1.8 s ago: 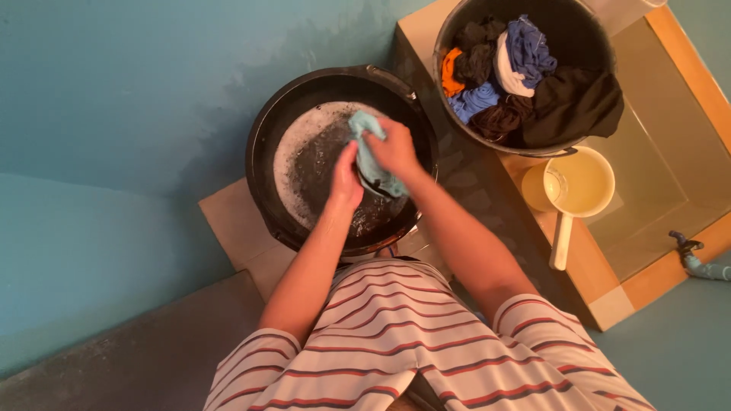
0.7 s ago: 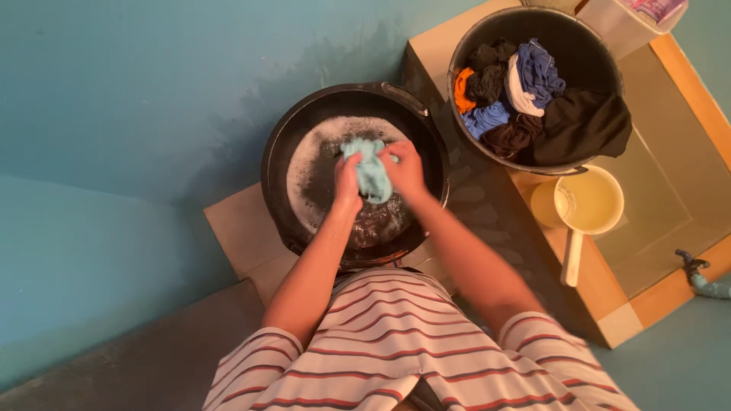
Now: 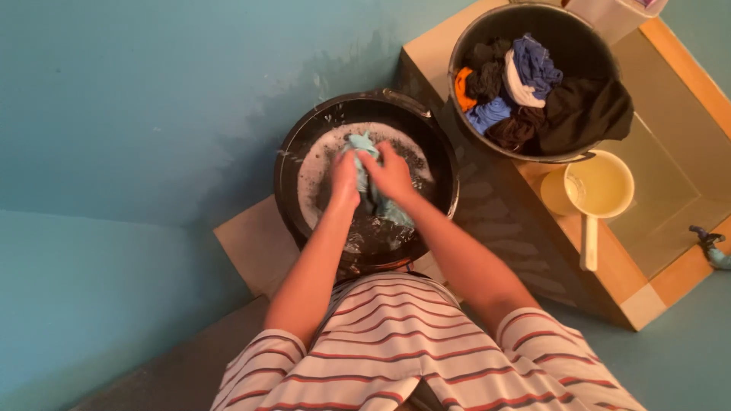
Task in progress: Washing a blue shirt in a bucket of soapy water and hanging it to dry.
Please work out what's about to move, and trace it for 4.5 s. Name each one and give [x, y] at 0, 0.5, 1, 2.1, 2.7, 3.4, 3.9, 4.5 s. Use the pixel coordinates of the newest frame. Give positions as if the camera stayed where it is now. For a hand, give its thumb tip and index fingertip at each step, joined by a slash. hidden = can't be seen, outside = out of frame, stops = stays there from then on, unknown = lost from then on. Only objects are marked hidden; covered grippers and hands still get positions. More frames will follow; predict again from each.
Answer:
light blue shirt: [370, 171] [373, 173] [360, 146] [361, 184] [339, 176] [365, 189] [356, 177] [367, 186]
left hand: [351, 153]/[362, 149] [364, 164]/[356, 139] [221, 107]/[207, 101] [357, 219]/[357, 211] [349, 163]/[367, 164] [348, 160]/[357, 157] [340, 141]/[355, 143] [355, 166]/[365, 172]
right hand: [362, 155]/[373, 152] [368, 153]/[363, 138] [483, 71]/[480, 69] [386, 215]/[385, 211] [358, 168]/[367, 170] [358, 158]/[363, 154] [343, 183]/[346, 177] [339, 206]/[337, 205]

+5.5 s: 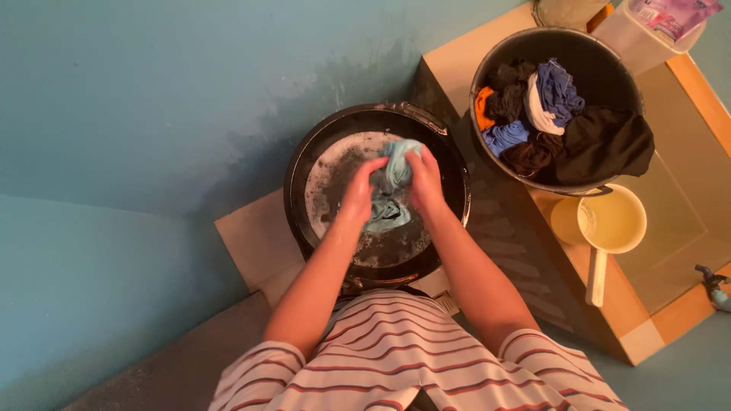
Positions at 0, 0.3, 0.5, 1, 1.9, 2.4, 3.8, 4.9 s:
light blue shirt: [394, 180] [369, 209] [382, 198] [370, 182] [398, 142] [385, 192] [382, 199] [401, 194]
left hand: [380, 160]/[390, 157] [368, 178]/[377, 179] [375, 175]/[383, 176] [344, 163]/[375, 166] [359, 157]/[359, 108] [375, 221]/[369, 203] [373, 204]/[378, 197] [402, 192]/[409, 178]
right hand: [410, 153]/[402, 144] [379, 188]/[370, 192] [387, 175]/[385, 184] [357, 202]/[358, 187] [451, 127]/[458, 95] [383, 218]/[380, 204] [399, 206]/[391, 199] [407, 161]/[395, 170]

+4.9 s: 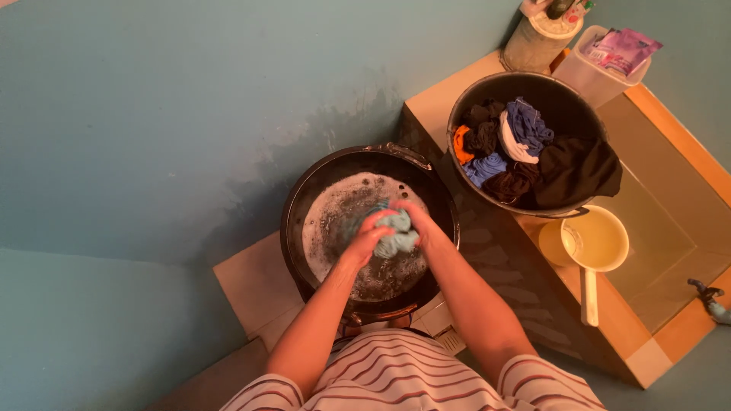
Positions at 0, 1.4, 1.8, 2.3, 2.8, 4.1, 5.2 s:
light blue shirt: [393, 232] [372, 221] [373, 241] [369, 224] [390, 219] [382, 236] [379, 243]
left hand: [393, 229]/[399, 216] [352, 228]/[390, 245] [335, 233]/[373, 234] [346, 207]/[377, 202] [379, 244]/[384, 246] [362, 210]/[386, 217] [361, 212]/[384, 218]
right hand: [396, 201]/[386, 210] [369, 227]/[373, 200] [359, 284]/[348, 253] [371, 237]/[365, 211] [392, 202]/[391, 170] [380, 258]/[377, 206] [379, 232]/[371, 221]

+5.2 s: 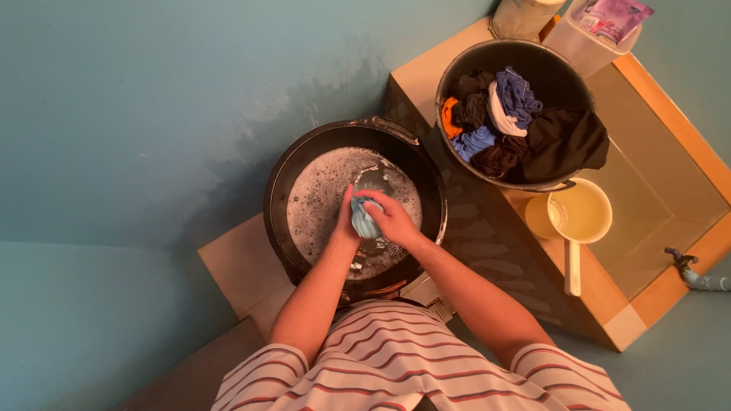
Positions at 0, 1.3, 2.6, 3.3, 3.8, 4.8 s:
light blue shirt: [365, 217] [396, 179] [393, 193] [400, 172] [431, 163] [417, 176]
left hand: [346, 186]/[370, 192] [357, 175]/[382, 177] [421, 239]/[424, 236] [367, 127]/[391, 145] [453, 172]/[445, 154] [453, 222]/[450, 216]
right hand: [365, 205]/[357, 194] [414, 157]/[414, 146] [378, 185]/[378, 184] [417, 160]/[427, 161] [414, 128]/[407, 119] [398, 177]/[389, 180]

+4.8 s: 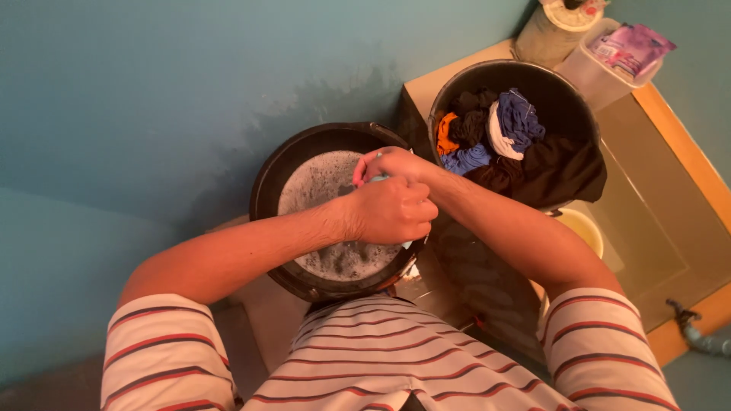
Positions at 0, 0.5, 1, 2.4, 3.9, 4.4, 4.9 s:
light blue shirt: [383, 180] [342, 193] [351, 243] outside outside outside outside
left hand: [407, 230]/[402, 223] [340, 239]/[335, 233] [334, 255]/[347, 241] outside outside outside outside
right hand: [370, 181]/[360, 183] [334, 182]/[326, 184] [381, 197]/[372, 192] outside outside outside unknown

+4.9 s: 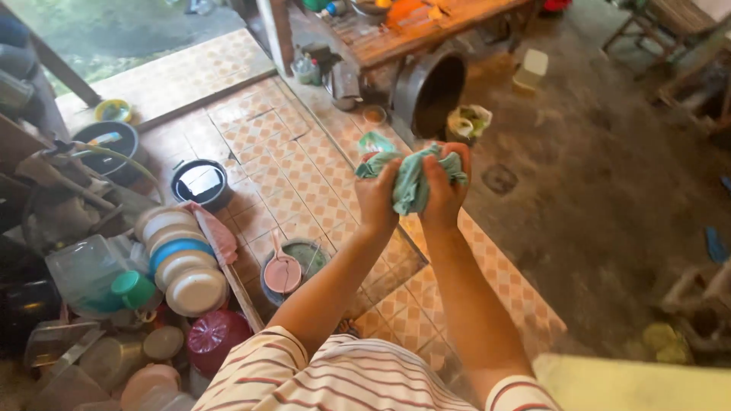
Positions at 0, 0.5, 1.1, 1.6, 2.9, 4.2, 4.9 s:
light blue shirt: [411, 177] [404, 122] [403, 127] [341, 37] outside outside outside
left hand: [395, 160]/[391, 158] [421, 132]/[418, 115] [413, 106]/[415, 97] [333, 28]/[317, 16] outside outside outside
right hand: [431, 157]/[442, 156] [398, 106]/[388, 110] [364, 107]/[358, 114] [340, 22]/[338, 9] outside outside outside

